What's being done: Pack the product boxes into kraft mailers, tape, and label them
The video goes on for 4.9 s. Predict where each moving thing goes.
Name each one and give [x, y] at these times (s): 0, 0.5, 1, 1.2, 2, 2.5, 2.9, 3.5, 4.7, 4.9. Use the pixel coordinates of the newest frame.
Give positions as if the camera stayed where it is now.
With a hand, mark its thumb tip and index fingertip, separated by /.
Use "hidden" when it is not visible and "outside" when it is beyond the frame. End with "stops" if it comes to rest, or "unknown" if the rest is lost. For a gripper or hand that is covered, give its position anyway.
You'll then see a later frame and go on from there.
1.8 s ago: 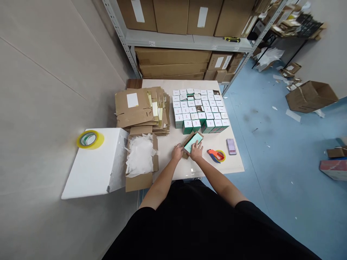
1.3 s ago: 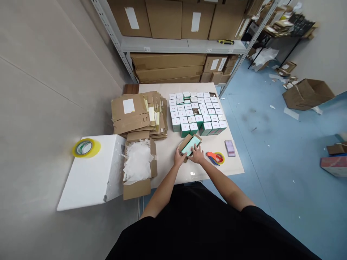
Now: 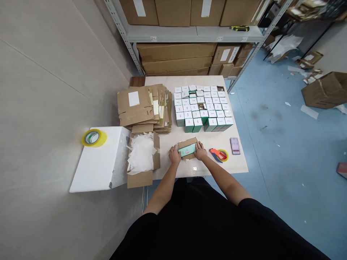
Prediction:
small kraft mailer box: [188, 149] [187, 151] [189, 153] [190, 152] [190, 151] [190, 151] [189, 153] [193, 151] [196, 151] [196, 152]
orange and blue tape dispenser: [219, 155] [219, 155] [219, 155] [219, 155] [219, 155] [219, 155] [219, 155] [219, 155] [214, 150] [213, 149]
left hand: [180, 152]/[176, 146] [184, 155]/[177, 152] [179, 152]/[175, 147] [183, 155]/[180, 151] [186, 155]/[183, 155] [185, 153]/[183, 141] [184, 158]/[187, 153] [190, 159]/[190, 151] [193, 160]/[191, 151] [193, 159]/[191, 151]
right hand: [195, 151]/[196, 144] [194, 152]/[196, 144] [207, 153]/[205, 155] [206, 154]/[203, 153] [197, 155]/[198, 154] [196, 153]/[202, 144] [196, 155]/[196, 149] [207, 150]/[207, 143] unknown

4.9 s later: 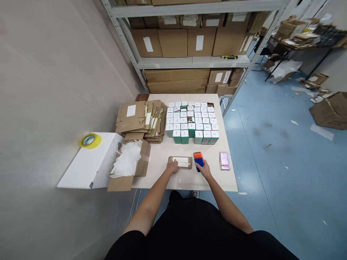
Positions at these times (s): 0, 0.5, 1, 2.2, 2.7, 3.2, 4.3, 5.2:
orange and blue tape dispenser: [198, 161] [186, 162] [189, 163] [187, 163] [186, 163] [185, 163] stops
left hand: [177, 170]/[178, 162] [177, 171]/[178, 163] [181, 153]/[182, 155] [183, 156]/[183, 156] [182, 155]/[181, 155] [180, 155]/[180, 156] [165, 159]/[166, 160] [168, 159]/[170, 162]
right hand: [197, 163]/[199, 162] [184, 166]/[186, 162] [185, 167]/[187, 163] [183, 168]/[185, 163] [183, 168]/[184, 163] [182, 169]/[183, 163] [182, 167]/[185, 165] [180, 166]/[184, 164]

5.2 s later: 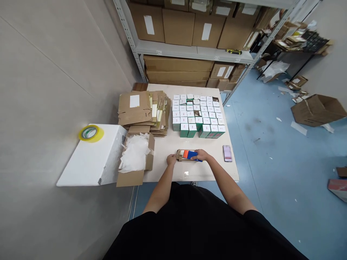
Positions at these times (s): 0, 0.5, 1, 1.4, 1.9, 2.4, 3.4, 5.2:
orange and blue tape dispenser: [191, 155] [192, 155] [194, 155] [212, 153] [218, 156] [207, 156] [200, 153] [179, 152]
left hand: [175, 153]/[176, 155] [180, 154]/[180, 154] [181, 154]/[181, 154] [182, 154]/[181, 154] [181, 154]/[180, 155] [175, 155]/[174, 155] [187, 149]/[186, 150] unknown
right hand: [191, 159]/[194, 157] [190, 158]/[195, 156] [193, 158]/[197, 156] [210, 156]/[215, 154] [217, 158]/[222, 157] [205, 158]/[210, 157] [196, 152]/[203, 154] [177, 154]/[184, 152]

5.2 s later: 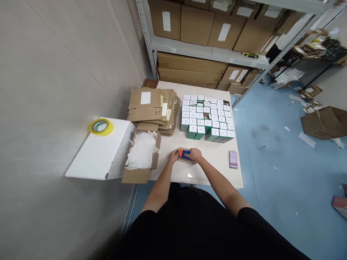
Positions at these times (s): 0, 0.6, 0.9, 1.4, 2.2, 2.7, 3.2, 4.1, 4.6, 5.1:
small kraft mailer box: hidden [194, 158] [195, 158] [188, 156] [184, 154] [181, 153] [180, 153] stops
orange and blue tape dispenser: [185, 154] [207, 159] [219, 164] [205, 158] [189, 151] [194, 151] [199, 155] [201, 161] [210, 163] [215, 161]
right hand: [184, 155]/[190, 154] [205, 160]/[211, 161] [217, 164]/[223, 165] [204, 158]/[210, 160] [187, 151]/[193, 150] [191, 153]/[198, 152] [197, 155]/[204, 156] [195, 162]/[199, 161] [208, 165]/[211, 162] [210, 161]/[210, 159]

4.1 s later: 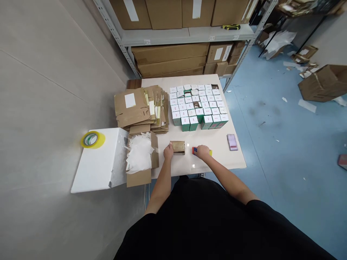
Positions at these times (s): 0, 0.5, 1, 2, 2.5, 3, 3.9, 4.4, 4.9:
small kraft mailer box: [178, 147] [177, 148] [177, 148] [177, 148] [183, 147] [188, 144] stops
orange and blue tape dispenser: [201, 151] [210, 150] [215, 148] stops
left hand: [170, 143]/[172, 147] [170, 143]/[172, 147] [170, 143]/[172, 147] [170, 144]/[172, 147] [175, 144]/[176, 143] [187, 154]/[184, 149] [210, 144]/[208, 136] [222, 157]/[222, 154] [228, 162]/[225, 160]
right hand: [194, 153]/[198, 151] [207, 153]/[211, 150] [208, 149]/[209, 147] [183, 148]/[186, 147] unknown

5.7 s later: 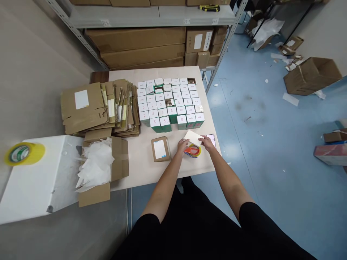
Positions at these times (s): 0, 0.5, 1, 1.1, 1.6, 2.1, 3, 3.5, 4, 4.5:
orange and blue tape dispenser: [192, 150] [192, 150] [192, 150] [193, 150] [193, 157] stops
right hand: [198, 139]/[199, 137] [197, 137]/[199, 133] [199, 140]/[199, 136] [198, 145]/[196, 142] [195, 165]/[191, 161] [168, 165]/[167, 157] [192, 142]/[193, 135] [198, 140]/[198, 139] [196, 145]/[197, 139] [198, 140]/[199, 136]

